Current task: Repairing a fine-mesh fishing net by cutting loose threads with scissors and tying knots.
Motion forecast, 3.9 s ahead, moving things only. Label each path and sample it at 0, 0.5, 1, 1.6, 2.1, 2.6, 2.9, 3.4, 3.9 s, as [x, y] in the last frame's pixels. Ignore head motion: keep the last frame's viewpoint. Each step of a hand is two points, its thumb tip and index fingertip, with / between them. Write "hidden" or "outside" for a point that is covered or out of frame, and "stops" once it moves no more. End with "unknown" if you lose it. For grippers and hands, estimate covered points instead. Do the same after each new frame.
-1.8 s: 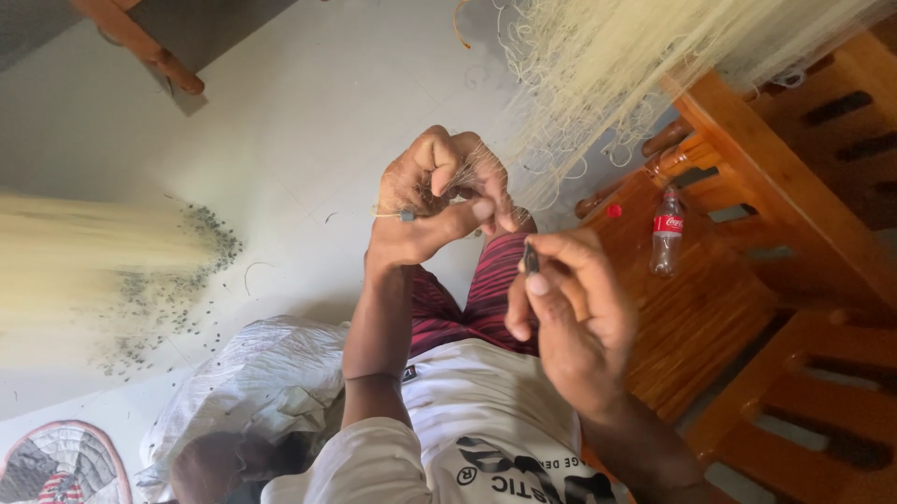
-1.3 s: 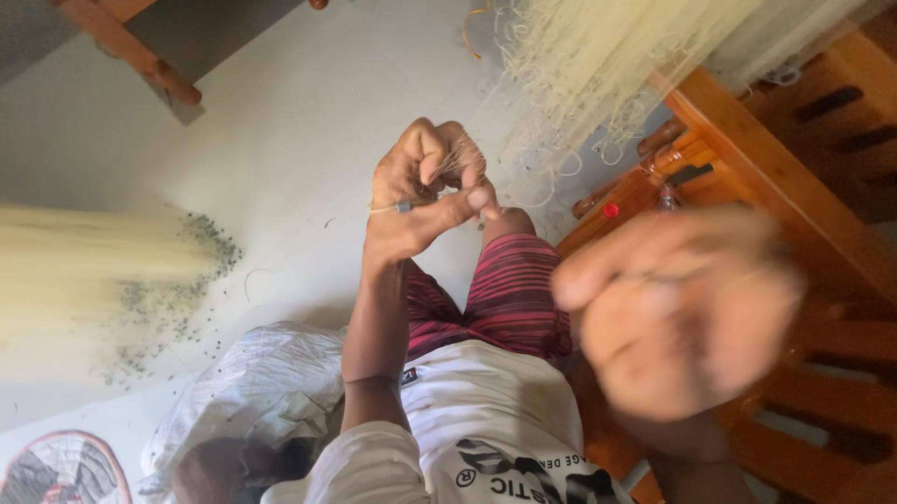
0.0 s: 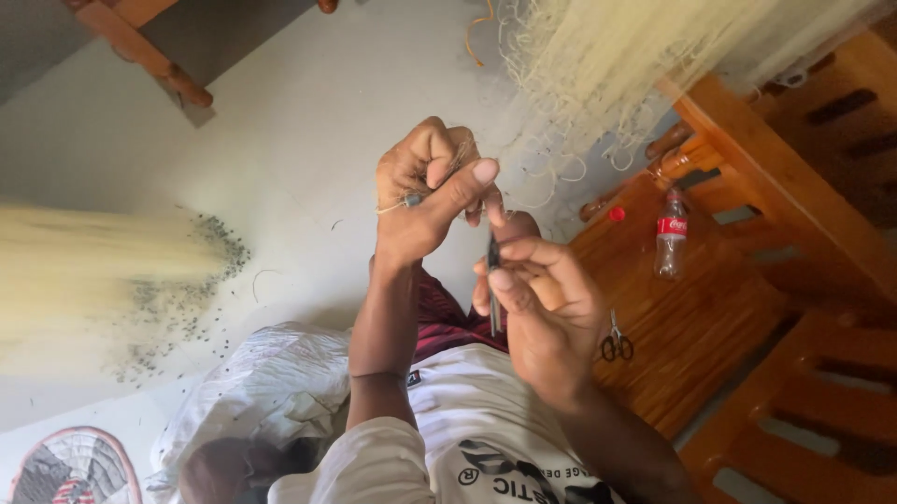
dark netting needle: [493, 286] [509, 269] [511, 271] [506, 263] [511, 258] [515, 259] [511, 259] [535, 241] [608, 278]
pale yellow fine-mesh fishing net: [617, 59] [610, 60] [610, 61] [612, 61] [616, 62] [613, 64] [610, 65] [611, 65] [601, 69]
left hand: [496, 167]/[441, 194] [499, 178]/[451, 208] [501, 186]/[448, 213] [504, 187]/[454, 213] [508, 192]/[455, 219] [515, 197]/[460, 223] [508, 197]/[454, 224] [495, 202]/[438, 217] [482, 206]/[429, 219]
right hand: [498, 279]/[504, 254] [509, 254]/[524, 225] [509, 260]/[517, 231] [508, 247]/[515, 221] [517, 246]/[526, 213] [526, 249]/[543, 209] [518, 252]/[531, 215] [543, 239]/[565, 189] [636, 296]/[614, 261]

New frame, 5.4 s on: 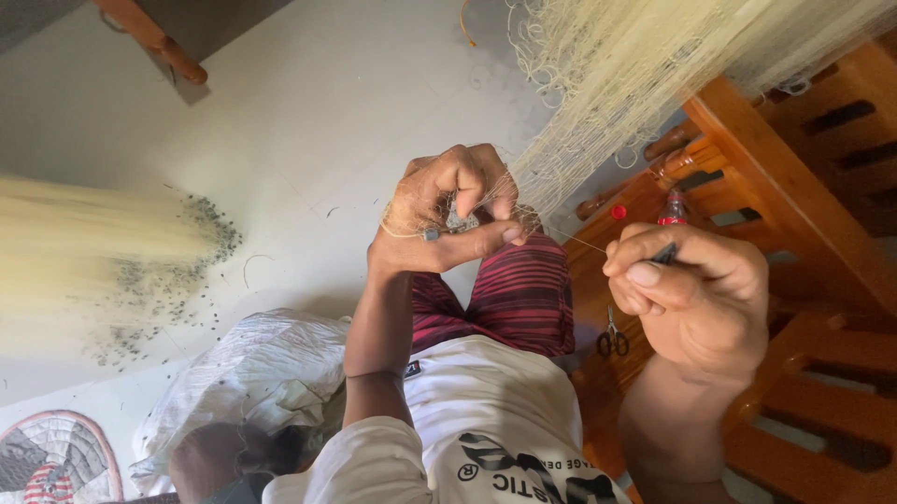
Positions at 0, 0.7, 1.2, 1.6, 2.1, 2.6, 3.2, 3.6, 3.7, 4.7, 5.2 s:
dark netting needle: [662, 256] [631, 292] [501, 297] [520, 262] [545, 214] [539, 224] [546, 230] [547, 230] [543, 229] [612, 214] [561, 190]
pale yellow fine-mesh fishing net: [631, 67] [620, 69] [646, 70] [648, 72] [634, 77] [625, 83] [627, 84] [630, 84] [632, 84] [659, 44] [656, 45]
left hand: [517, 226]/[461, 213] [522, 234]/[471, 224] [527, 242]/[478, 229] [526, 220]/[478, 221] [515, 212]/[469, 216] [527, 215]/[479, 222] [526, 221]/[482, 229] [526, 220]/[484, 225] [527, 220]/[485, 224] [504, 188]/[456, 193] [498, 178]/[449, 187]
right hand: [637, 278]/[617, 261] [597, 311]/[575, 305] [491, 285]/[478, 272] [550, 273]/[542, 239] [559, 213]/[547, 198] [542, 220]/[547, 217] [558, 226]/[557, 223] [559, 227]/[558, 225] [556, 226]/[554, 227] [627, 248]/[618, 229] [570, 184]/[553, 176]

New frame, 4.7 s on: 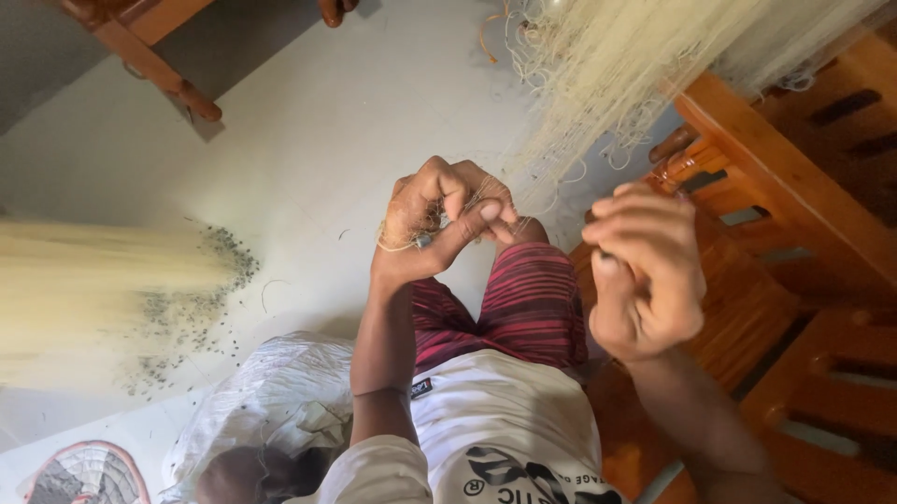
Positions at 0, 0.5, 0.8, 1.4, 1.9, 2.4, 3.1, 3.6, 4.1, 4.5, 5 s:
dark netting needle: [594, 224] [546, 204] [611, 260] [538, 206] [518, 220] [500, 241] [515, 248] [552, 242] [580, 256] [571, 234] [591, 235]
pale yellow fine-mesh fishing net: [624, 63] [621, 64] [618, 67] [607, 79] [608, 83] [603, 81] [620, 76] [624, 68] [612, 74] [617, 71] [620, 77]
left hand: [492, 205]/[446, 213] [485, 196]/[439, 208] [471, 189]/[430, 205] [474, 203]/[431, 215] [482, 207]/[440, 216] [496, 208]/[453, 214] [501, 195]/[462, 205] [508, 199]/[483, 206] [492, 205]/[462, 205] [508, 210]/[469, 212] [492, 215]/[456, 224]
right hand: [611, 256]/[602, 238] [553, 198]/[537, 191] [612, 257]/[607, 247] [543, 194]/[523, 193] [528, 224]/[537, 214] [514, 238]/[504, 217] [501, 285]/[491, 304] [522, 241]/[520, 217] [529, 235]/[532, 218] [512, 202]/[517, 194] [535, 214]/[535, 210]

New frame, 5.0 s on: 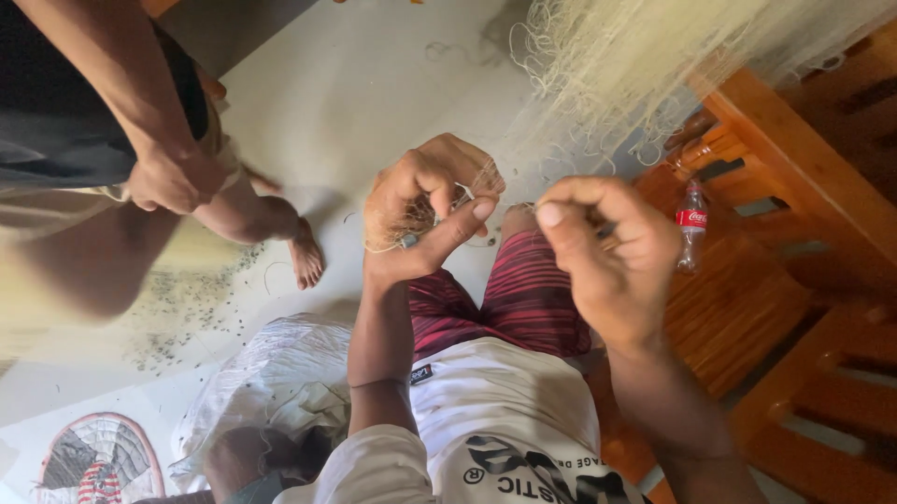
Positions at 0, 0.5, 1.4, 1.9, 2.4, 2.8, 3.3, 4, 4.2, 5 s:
dark netting needle: [600, 228] [529, 224] [518, 225] [513, 217] [550, 218] [511, 199] [520, 193] [578, 265] [553, 295] [544, 203]
pale yellow fine-mesh fishing net: [638, 59] [626, 68] [607, 68] [619, 62] [647, 34] [628, 26] [639, 15] outside outside outside
left hand: [496, 206]/[457, 215] [476, 201]/[427, 221] [478, 213]/[426, 220] [486, 208]/[440, 217] [478, 198]/[430, 210] [476, 197]/[435, 212] [477, 190]/[431, 195] [441, 183]/[415, 192] [447, 186]/[422, 196] [466, 184]/[456, 98]
right hand: [541, 205]/[541, 201] [547, 235]/[537, 205] [536, 232]/[529, 210] [535, 220]/[527, 199] [572, 209]/[559, 203] [537, 189]/[524, 188] [542, 179]/[537, 182] [556, 274]/[544, 263] [549, 306]/[537, 291] [529, 192]/[509, 170]

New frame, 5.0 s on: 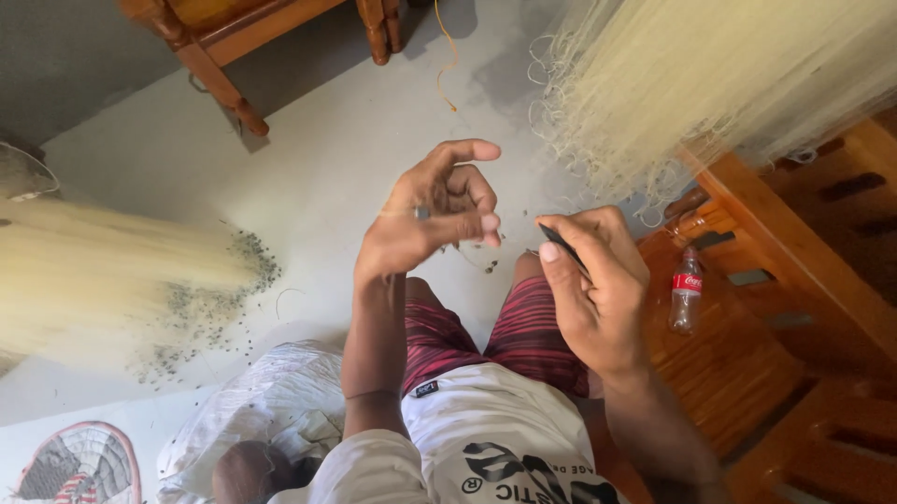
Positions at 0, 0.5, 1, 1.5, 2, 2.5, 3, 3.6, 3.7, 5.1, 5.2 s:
dark netting needle: [562, 246] [542, 255] [517, 270] [525, 274] [526, 279] [524, 275] [529, 280] [537, 265] [537, 272] [565, 273] [575, 266]
pale yellow fine-mesh fishing net: [666, 84] [668, 102] [642, 103] [633, 103] [636, 98] [638, 101] [644, 105] [652, 106] [657, 105] [637, 99] [638, 101]
left hand: [498, 227]/[496, 160] [502, 195]/[511, 194] [503, 220]/[507, 213] [500, 220]/[505, 215] [493, 221]/[499, 214] [498, 226]/[503, 222] [494, 224]/[499, 221] [501, 226]/[506, 221] [498, 224]/[503, 217] [504, 234]/[488, 222] [506, 230]/[485, 223]
right hand: [551, 237]/[536, 218] [546, 260]/[525, 231] [520, 251]/[508, 237] [527, 251]/[517, 243] [530, 259]/[519, 250] [522, 250]/[510, 247] [527, 258]/[517, 251] [540, 245]/[528, 240] [540, 253]/[529, 250] [536, 281]/[525, 278] [545, 276]/[534, 270]

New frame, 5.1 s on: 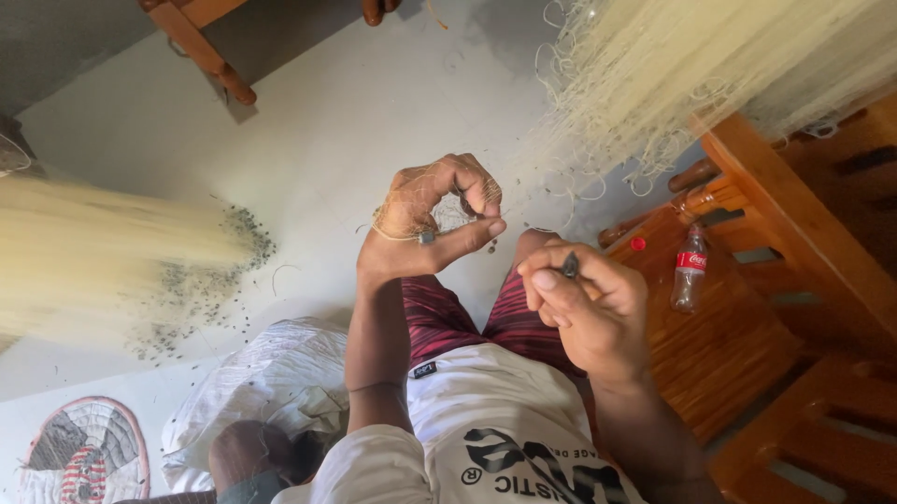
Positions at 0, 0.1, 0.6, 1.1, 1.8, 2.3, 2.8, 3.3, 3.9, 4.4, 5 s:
dark netting needle: [570, 266] [581, 259] [616, 221] [629, 235] [491, 238] [456, 211] [429, 196] [432, 192] [451, 209] [443, 220] [450, 218]
black-handled scissors: [640, 363] [640, 363] [640, 363] [640, 363] [640, 363] [640, 363] [633, 364] [629, 364] [604, 294] [575, 197] [569, 191]
pale yellow fine-mesh fishing net: [659, 73] [660, 76] [673, 72] [682, 68] [719, 67] [708, 36] [666, 29] [696, 0] [703, 50] [667, 53] [673, 46]
left hand: [505, 225]/[487, 212] [507, 221]/[485, 213] [520, 229]/[498, 224] [527, 221]/[502, 215] [460, 240]/[488, 207] [444, 173]/[452, 181] [428, 148]/[431, 172] [429, 149]/[435, 165] [447, 167]/[458, 180] [439, 178]/[452, 191] [449, 179]/[459, 189]
right hand: [539, 275]/[527, 271] [548, 270]/[536, 263] [578, 232]/[565, 231] [590, 241]/[579, 245] [513, 257]/[495, 225] [585, 286]/[591, 255] [628, 340]/[628, 358] [623, 359]/[634, 373] [594, 322]/[604, 268] [596, 195]/[583, 178] [598, 182]/[572, 171]

